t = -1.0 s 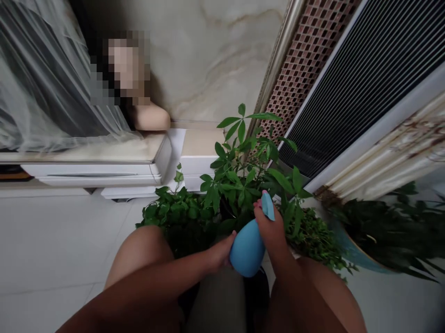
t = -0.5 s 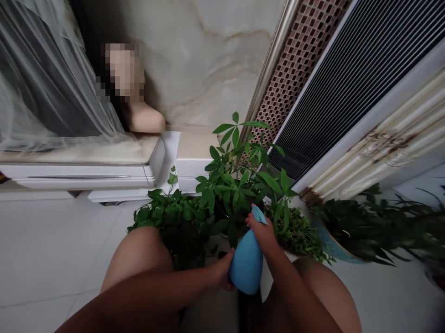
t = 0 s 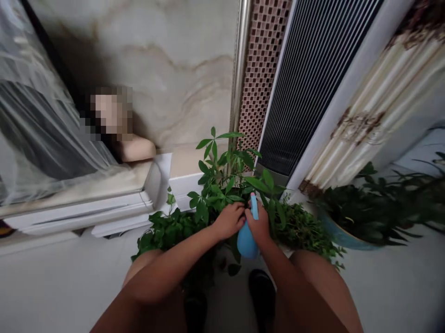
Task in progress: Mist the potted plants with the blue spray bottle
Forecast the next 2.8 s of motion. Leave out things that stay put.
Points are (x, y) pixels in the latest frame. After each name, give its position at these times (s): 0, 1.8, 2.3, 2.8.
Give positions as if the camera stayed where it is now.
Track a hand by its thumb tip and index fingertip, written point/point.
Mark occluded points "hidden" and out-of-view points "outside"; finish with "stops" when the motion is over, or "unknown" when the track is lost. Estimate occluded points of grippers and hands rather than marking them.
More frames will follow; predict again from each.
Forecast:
blue spray bottle with pink trigger: (249, 233) hidden (262, 262) (256, 254)
left hand: (240, 215)/(243, 211) (223, 181)/(226, 189) (225, 185)/(225, 191) (222, 202)/(226, 196)

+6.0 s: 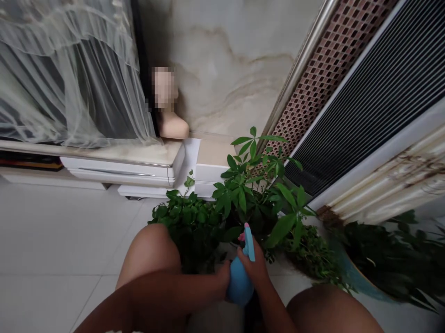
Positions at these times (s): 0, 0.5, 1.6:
blue spray bottle with pink trigger: (241, 273) (238, 241) (268, 228)
right hand: (239, 247)/(239, 236) (238, 219)/(241, 213) (272, 198)/(275, 194)

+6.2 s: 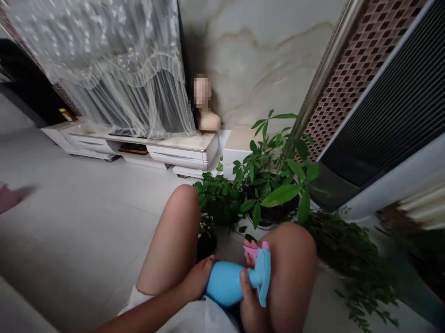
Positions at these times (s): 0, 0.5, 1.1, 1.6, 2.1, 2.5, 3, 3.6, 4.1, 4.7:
blue spray bottle with pink trigger: (233, 282) (253, 227) (267, 202) (258, 212) (259, 213) (257, 215) (257, 218) (297, 219) (291, 228) (287, 236)
left hand: (215, 255)/(223, 265) (240, 211)/(246, 224) (253, 197)/(256, 210) (248, 202)/(257, 221) (250, 204)/(258, 221) (246, 213)/(254, 227) (250, 211)/(251, 226) (267, 206)/(273, 196) (258, 192)/(259, 187) (256, 188)/(259, 183)

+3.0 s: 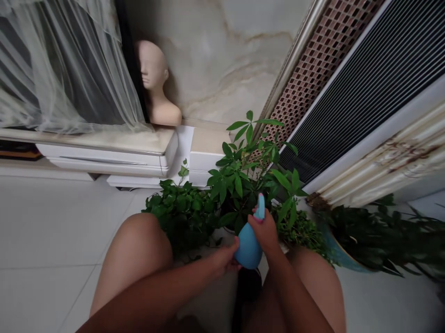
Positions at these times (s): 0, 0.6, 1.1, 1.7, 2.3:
blue spray bottle with pink trigger: (250, 242) (294, 237) (282, 243) (278, 250) (274, 258)
left hand: (240, 234)/(242, 252) (256, 223)/(259, 209) (239, 204)/(238, 197) stops
right hand: (250, 214)/(254, 209) (300, 213)/(306, 207) (271, 215)/(268, 204) (265, 231)/(258, 219) (260, 234)/(255, 225)

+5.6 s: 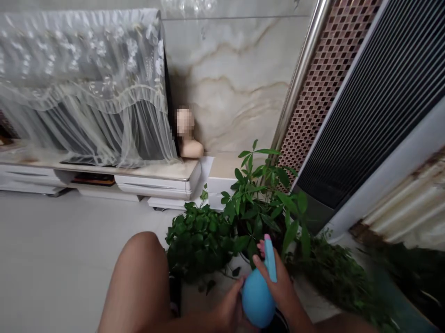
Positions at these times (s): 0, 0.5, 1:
blue spray bottle with pink trigger: (259, 291) (247, 276) (246, 270)
right hand: (258, 258)/(263, 240) (249, 253)/(258, 243) (251, 254)/(258, 244)

